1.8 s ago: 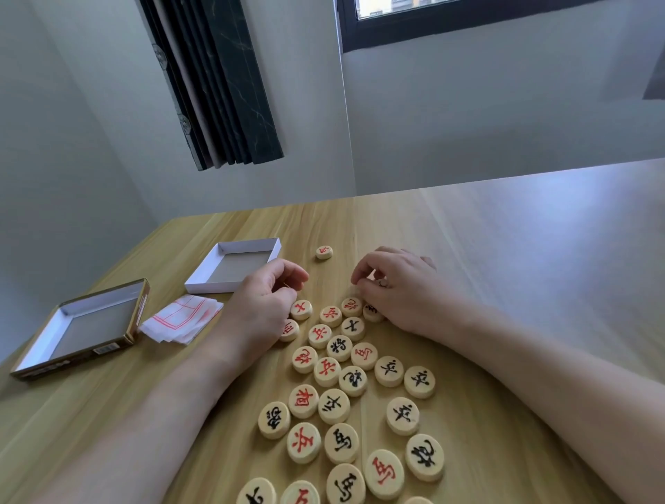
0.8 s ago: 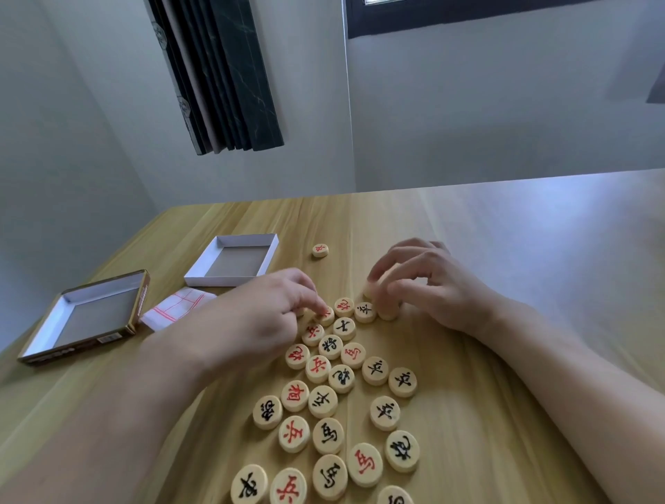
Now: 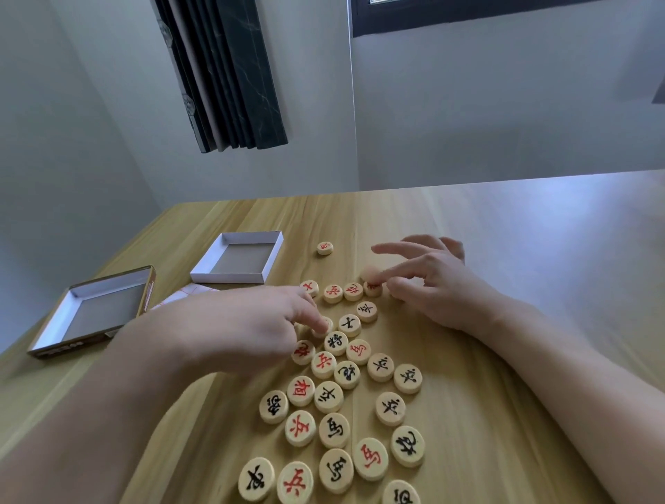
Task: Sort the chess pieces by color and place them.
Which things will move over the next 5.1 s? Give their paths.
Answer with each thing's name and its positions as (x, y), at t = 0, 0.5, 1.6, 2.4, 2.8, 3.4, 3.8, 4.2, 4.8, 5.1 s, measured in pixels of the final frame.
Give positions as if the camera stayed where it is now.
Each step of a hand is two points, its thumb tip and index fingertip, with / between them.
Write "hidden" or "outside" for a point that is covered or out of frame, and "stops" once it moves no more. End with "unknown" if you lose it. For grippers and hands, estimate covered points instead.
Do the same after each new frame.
red soldier chess piece: (295, 482) (295, 482) (295, 482) (295, 482) (295, 482) (295, 482) (295, 482) (295, 482) (304, 424) (312, 366)
red soldier chess piece: (300, 427) (300, 427) (300, 427) (300, 427) (300, 427) (304, 343) (304, 340) (304, 337) stops
red elephant chess piece: (301, 390) (301, 390) (301, 390) (300, 392) (311, 328) stops
red horse chess piece: (371, 458) (371, 458) (371, 458) (371, 458) (371, 458) (357, 382) (359, 394) (359, 394) (356, 381) (371, 353)
red horse chess piece: (359, 351) (359, 351) (359, 351) (358, 350) (349, 323) stops
red soldier chess piece: (323, 364) (323, 364) (307, 335) (323, 325) (323, 325) (323, 325) hidden hidden hidden hidden
red soldier chess piece: (322, 326) (329, 296) (325, 302) (325, 302) (325, 302) hidden hidden hidden hidden hidden
black cannon chess piece: (347, 374) (347, 374) (347, 374) (347, 374) (347, 374) (347, 374) (347, 374) (343, 412) stops
left hand: (272, 329)/(336, 346) (287, 314)/(338, 315) (279, 331)/(305, 339) (240, 368)/(315, 381) (275, 370)/(328, 374) (275, 350)/(327, 333) (279, 354)/(357, 338) (279, 375)/(365, 408) (316, 414)/(314, 293) (319, 348)/(302, 273)
right hand: (390, 275)/(364, 282) (399, 278)/(374, 279) (375, 331)/(344, 322) (384, 366)/(351, 347) (386, 408)/(361, 406) (380, 403)/(342, 361) (383, 373)/(355, 318) (387, 370)/(350, 357) (372, 384)/(343, 334) (375, 370)/(353, 314)

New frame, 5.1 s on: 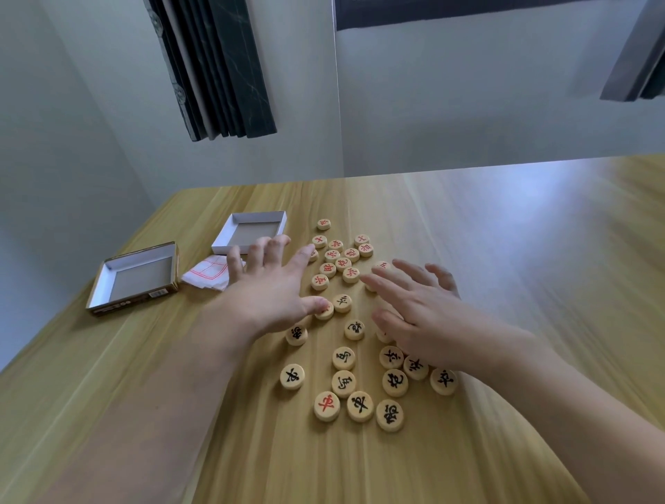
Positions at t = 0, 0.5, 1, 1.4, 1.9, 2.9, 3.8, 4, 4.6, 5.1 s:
red-lined chessboard paper: (208, 272) (208, 272) (208, 272) (208, 272) (208, 272) (208, 272) (208, 272) (208, 272) (208, 272) (304, 377)
red chariot chess piece: (326, 405) (326, 405) (325, 402) (333, 304) (345, 292) stops
red soldier chess piece: (323, 309) (323, 292) (323, 291) (322, 289) (322, 289) (322, 289) (322, 289) hidden hidden hidden
black cannon chess piece: (354, 329) (352, 337) (369, 365) (369, 365) (369, 365) hidden hidden hidden hidden hidden
bunch of black chess pieces: hidden (379, 368) (379, 368) (379, 368) (379, 368) (373, 381) (382, 418) stops
left hand: (328, 294)/(312, 239) (320, 268)/(309, 234) (325, 395)/(338, 281) (332, 290)/(311, 238) (324, 228)/(318, 215) (348, 366)/(344, 326) (257, 334)/(243, 308) (244, 310)/(231, 297) (244, 315)/(230, 302) (263, 374)/(259, 334)
right hand: (373, 300)/(355, 266) (352, 337)/(344, 346) (376, 300)/(351, 283) (377, 295)/(361, 285) (387, 266)/(368, 247) (406, 365)/(380, 332) (364, 346)/(353, 321) (318, 331)/(312, 291) (331, 318)/(324, 282) (469, 439)/(443, 358)

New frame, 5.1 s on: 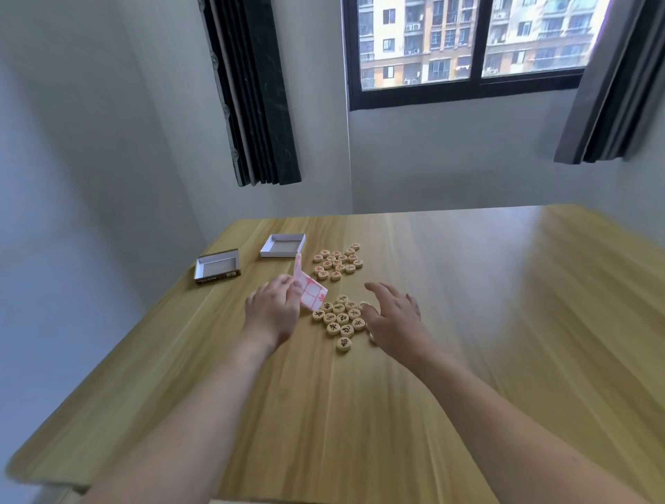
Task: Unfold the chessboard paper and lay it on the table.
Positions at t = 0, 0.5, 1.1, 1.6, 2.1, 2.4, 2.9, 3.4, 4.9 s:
red-lined chessboard paper: (309, 288) (385, 301) (414, 361) (418, 366) (420, 367) (415, 373) (402, 374) (395, 366) (422, 370)
left hand: (294, 279)/(291, 274) (337, 232)/(373, 240) (369, 343)/(371, 342) (380, 361)/(390, 348) (377, 360)/(388, 349) (383, 356)/(384, 353) (360, 347)/(371, 346) (354, 346)/(361, 344) (384, 355)/(392, 362)
right hand: (366, 304)/(364, 282) (423, 312)/(421, 298) (444, 354)/(438, 353) (450, 357)/(448, 348) (463, 370)/(443, 348) (454, 373)/(437, 352) (446, 357)/(440, 367) (443, 364)/(440, 375) (461, 354)/(454, 366)

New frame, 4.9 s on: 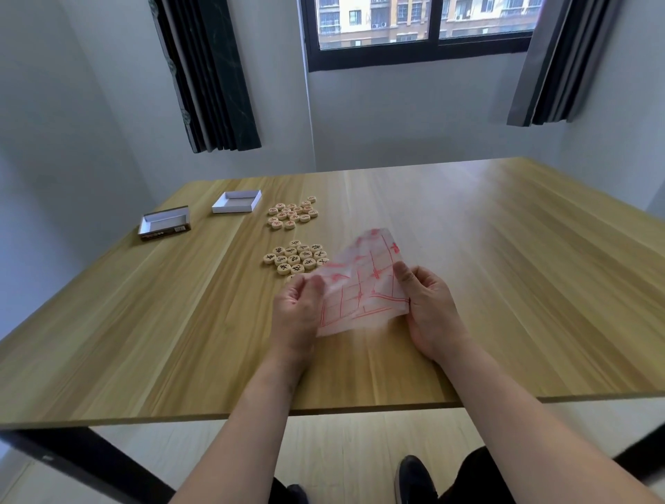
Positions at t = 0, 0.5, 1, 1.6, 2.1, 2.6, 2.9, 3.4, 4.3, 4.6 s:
red-lined chessboard paper: (361, 286) (369, 294) (461, 312) (481, 349) (496, 368) (515, 352) (508, 306) (453, 228) (448, 197) (441, 183)
left hand: (324, 274)/(333, 282) (309, 263)/(321, 266) (386, 279)/(383, 289) (430, 362)/(428, 348) (437, 397)/(423, 361) (432, 315)/(420, 331) (424, 268)/(418, 274) (395, 185)/(394, 188) (396, 178)/(389, 190) (400, 160)/(398, 165)
right hand: (394, 263)/(390, 280) (421, 285)/(414, 288) (516, 280)/(532, 256) (528, 392)/(514, 372) (551, 399)/(559, 378) (549, 363)/(570, 350) (534, 274)/(567, 279) (477, 191)/(499, 198) (493, 149)/(507, 137) (487, 146)/(492, 140)

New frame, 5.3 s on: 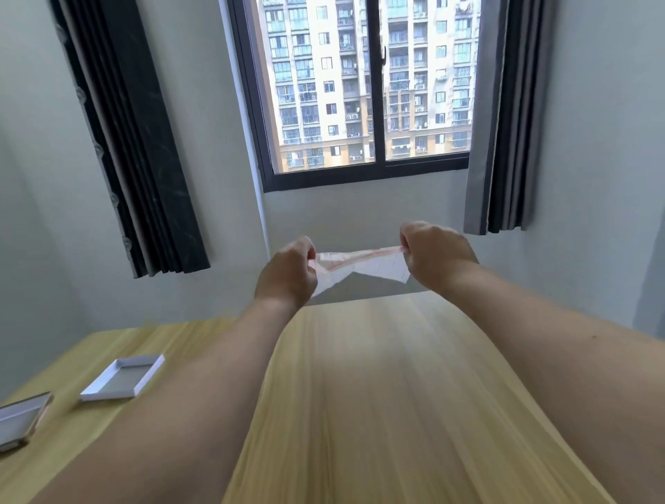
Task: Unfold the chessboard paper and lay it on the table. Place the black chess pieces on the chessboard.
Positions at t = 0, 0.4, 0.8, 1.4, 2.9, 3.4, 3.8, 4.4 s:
red-lined chessboard paper: (359, 265) (385, 331) (398, 421) (404, 441) (397, 424) (396, 416) (398, 420) (401, 421)
left hand: (302, 260)/(311, 258) (321, 369)/(328, 379) (330, 488)/(343, 485) (379, 400)/(373, 370) (369, 401)/(353, 375) (390, 441)/(370, 403) (384, 444)/(363, 407) (186, 474)/(192, 425)
right hand: (414, 240)/(408, 241) (440, 360)/(429, 359) (472, 480)/(466, 475) (414, 381)/(414, 366) (425, 388)/(431, 363) (414, 429)/(416, 392) (428, 440)/(432, 404) (254, 496)/(264, 439)

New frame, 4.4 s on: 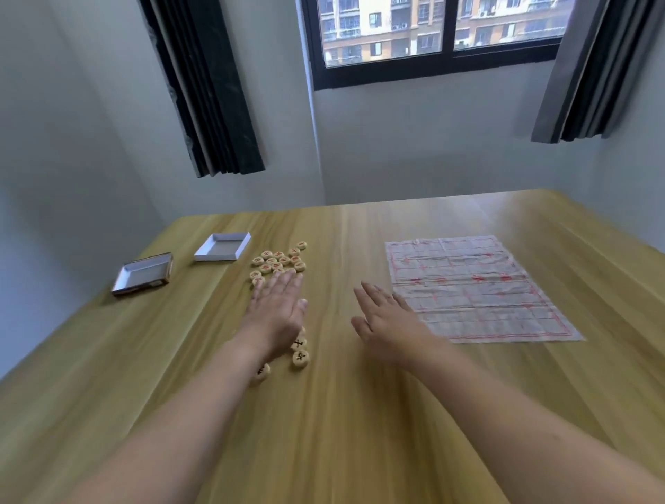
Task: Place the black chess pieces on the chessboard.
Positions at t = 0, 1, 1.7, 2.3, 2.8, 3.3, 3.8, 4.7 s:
bunch of black chess pieces: (294, 351) (255, 345) (269, 349) (334, 391) (457, 417) (512, 409) (520, 411) hidden
left hand: (301, 297)/(297, 269) (250, 360)/(257, 321) (265, 349)/(268, 321) (327, 381)/(329, 347) (450, 410)/(445, 368) (507, 406)/(496, 362) (507, 400)/(494, 353) (281, 290)/(268, 264)
right hand: (355, 313)/(356, 282) (268, 330)/(263, 305) (309, 341)/(308, 313) (369, 375)/(368, 338) (488, 399)/(481, 356) (526, 394)/(517, 352) (528, 387)/(515, 347) (326, 284)/(324, 258)

